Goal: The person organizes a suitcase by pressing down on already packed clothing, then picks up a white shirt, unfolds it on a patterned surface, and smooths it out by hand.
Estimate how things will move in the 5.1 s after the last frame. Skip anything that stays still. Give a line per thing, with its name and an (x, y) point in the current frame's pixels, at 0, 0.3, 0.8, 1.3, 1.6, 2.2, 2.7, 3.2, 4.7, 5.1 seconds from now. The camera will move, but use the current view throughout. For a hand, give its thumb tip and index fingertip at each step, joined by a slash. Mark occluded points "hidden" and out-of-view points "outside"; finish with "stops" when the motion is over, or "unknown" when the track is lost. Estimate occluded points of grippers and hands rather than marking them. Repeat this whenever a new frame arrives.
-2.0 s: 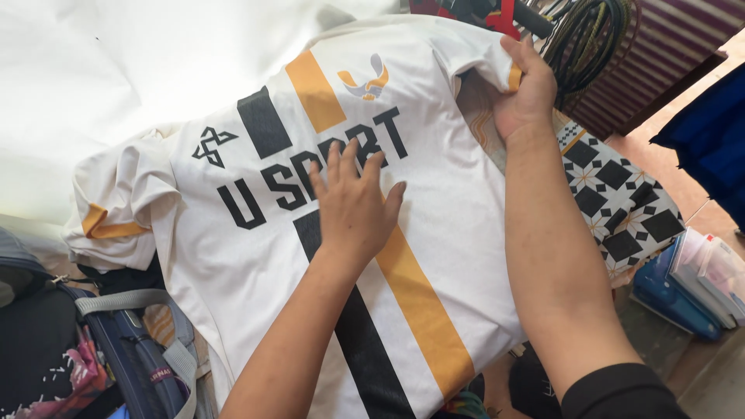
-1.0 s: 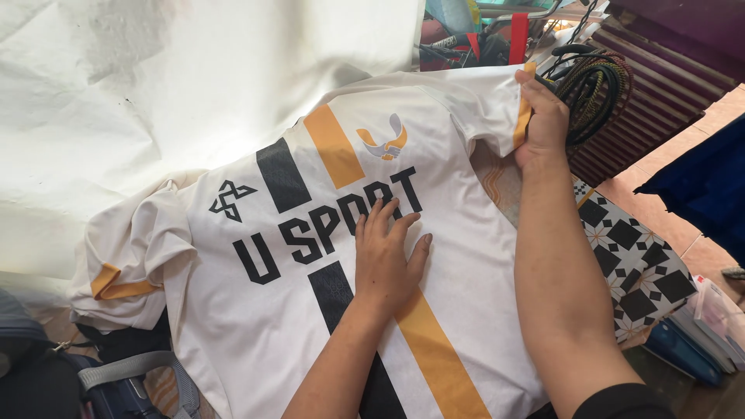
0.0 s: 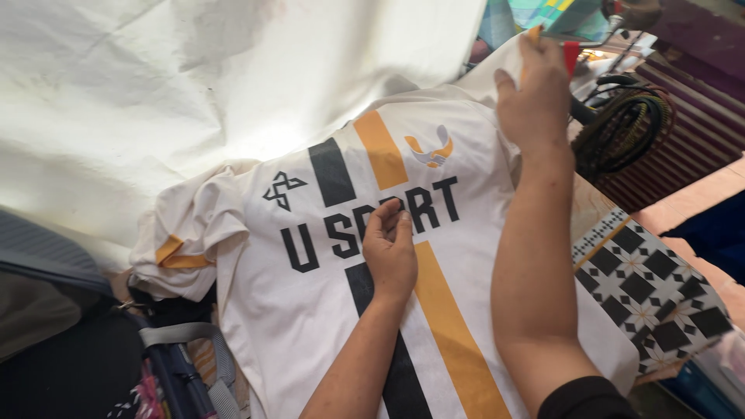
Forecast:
white U SPORT jersey with black and yellow stripes: (384, 256) (384, 265) (376, 277) (374, 281) (366, 287) stops
left hand: (405, 214)/(400, 202) (399, 217)/(397, 208) (214, 229)/(201, 220) (168, 256)/(158, 256) (194, 212)/(190, 205) (313, 171)/(317, 164) (305, 173)/(309, 167) (306, 172)/(307, 163) (320, 172)/(325, 161) (323, 177)/(327, 164)
right hand: (498, 71)/(521, 37) (421, 131)/(425, 89) (371, 172)/(363, 112) (366, 171)/(372, 118) (369, 123)/(371, 112) (351, 151)/(339, 140) (334, 183)/(319, 175) (319, 177)/(319, 168) (327, 165)/(318, 155) (329, 162)/(320, 154)

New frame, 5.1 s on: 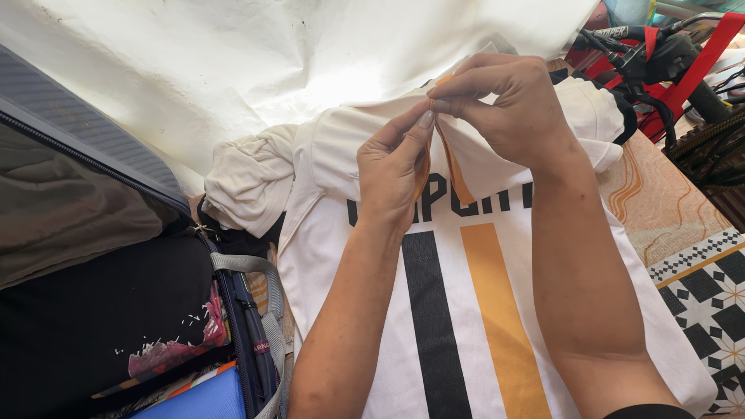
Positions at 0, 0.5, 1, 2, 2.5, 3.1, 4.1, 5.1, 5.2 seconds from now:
left hand: (427, 120)/(431, 108) (433, 129)/(420, 91) (407, 144)/(402, 117) (477, 175)/(454, 150) (452, 178)/(443, 174) (456, 179)/(443, 173) (443, 167)/(438, 160) (447, 175)/(446, 166) (451, 176)/(447, 167)
right hand: (440, 104)/(434, 93) (445, 80)/(446, 77) (485, 47)/(483, 43) (483, 42)/(482, 40) (505, 33)/(495, 35) (504, 34)/(489, 46) (509, 33)/(491, 39) (498, 39)/(494, 39) (492, 46)/(493, 44)

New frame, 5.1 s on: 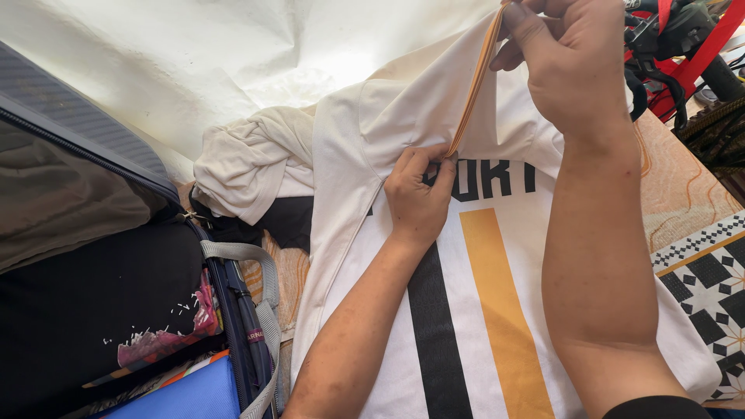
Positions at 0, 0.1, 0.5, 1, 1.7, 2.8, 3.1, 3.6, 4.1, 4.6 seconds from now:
white U SPORT jersey with black and yellow stripes: (451, 229) (449, 229) (449, 231) (446, 231) (445, 247) (423, 257) (420, 262) (428, 280) (480, 364) (482, 326)
left hand: (450, 158)/(449, 148) (455, 159)/(450, 149) (473, 136)/(429, 100) (454, 129)/(446, 111) (408, 211)/(405, 203) (435, 264)/(426, 259) (424, 264)/(417, 260) (344, 228)/(339, 217) (379, 155)/(372, 136) (412, 87)/(406, 84)
right hand: (507, 6)/(502, 6) (500, 13)/(501, 12) (465, 78)/(465, 65) (459, 118)/(452, 108) (480, 61)/(466, 30) (380, 115)/(362, 114) (379, 119)/(366, 119) (483, 103)/(480, 91) (693, 256)/(723, 245) (568, 256)/(549, 230)

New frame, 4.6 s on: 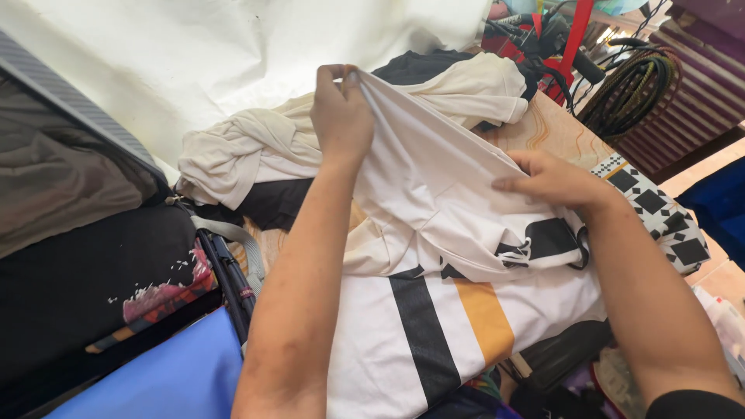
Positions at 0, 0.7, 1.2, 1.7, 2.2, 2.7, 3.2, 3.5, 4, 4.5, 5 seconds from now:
white U SPORT jersey with black and yellow stripes: (442, 256) (450, 236) (448, 227) (448, 229) (445, 232) (458, 251) (425, 292) (385, 304) (329, 193) (431, 192) (453, 165)
left hand: (349, 72)/(347, 73) (355, 72)/(352, 79) (354, 77)/(352, 83) (361, 84)/(352, 64) (350, 78)/(365, 78) (454, 209)/(418, 153) (431, 247)/(406, 196) (350, 234)/(339, 187) (240, 164)/(249, 150) (381, 52)/(393, 45) (406, 39)/(416, 27)
right hand: (496, 186)/(482, 174) (584, 187)/(580, 179) (633, 178)/(620, 166) (587, 164)/(589, 157) (623, 158)/(605, 151) (515, 220)/(519, 161) (422, 243)/(434, 178) (420, 236)/(421, 171) (504, 224)/(492, 209) (618, 199)/(612, 204) (616, 171)/(609, 153)

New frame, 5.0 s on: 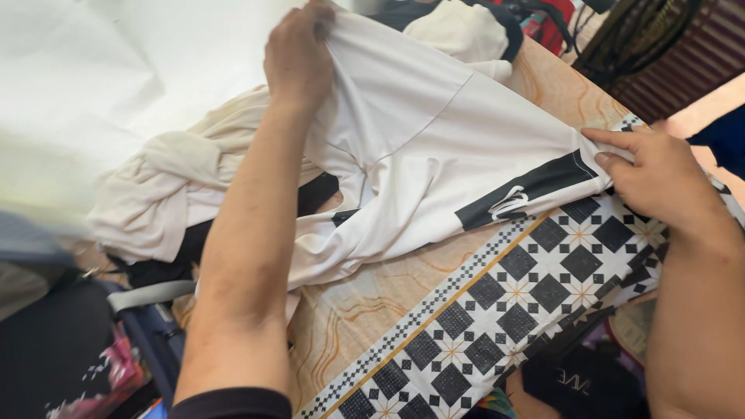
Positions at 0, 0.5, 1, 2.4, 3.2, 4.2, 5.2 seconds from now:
white U SPORT jersey with black and yellow stripes: (407, 180) (417, 175) (423, 169) (399, 184) (385, 212) (377, 243) (315, 332)
left hand: (316, 32)/(327, 14) (349, 2)/(350, 2) (338, 16)/outside (276, 83)/(267, 85) (266, 347)/(227, 320) outside/(284, 413) outside
right hand: (600, 160)/(590, 136) (621, 158)/(613, 128) (644, 145)/(646, 112) (352, 85)/(356, 42) (309, 308)/(289, 273) (507, 97)/(519, 71) (440, 121)/(436, 98)

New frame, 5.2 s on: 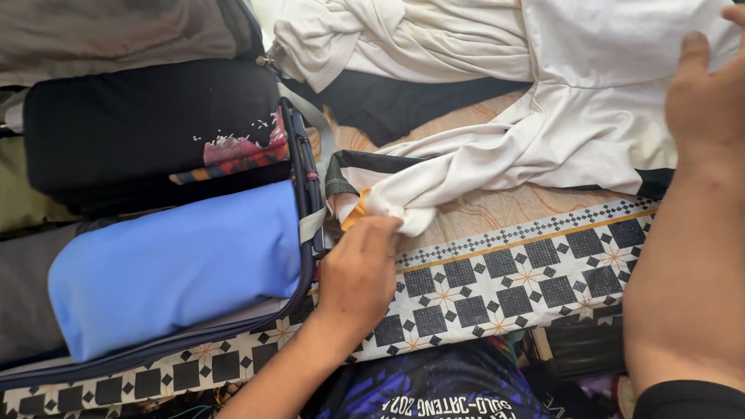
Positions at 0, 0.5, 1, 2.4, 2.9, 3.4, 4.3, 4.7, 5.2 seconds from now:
white U SPORT jersey with black and yellow stripes: (553, 134) (551, 140) (520, 134) (528, 126) (548, 141) (543, 138) (544, 134) (550, 133) (454, 152)
left hand: (387, 241)/(394, 221) (357, 207)/(363, 193) (414, 311)/(406, 294) (349, 230)/(348, 208) (355, 187)/(341, 164) (348, 174)/(362, 168) (371, 190)/(368, 172) (383, 198)/(374, 169) (384, 249)/(355, 211)
right hand: (697, 58)/(714, 34) (401, 288)/(397, 228) (435, 227)/(422, 211) (462, 230)/(437, 214) (398, 214)/(385, 202) (383, 199)/(375, 185) (383, 182)/(374, 166) (389, 176)/(380, 163) (344, 3)/outside

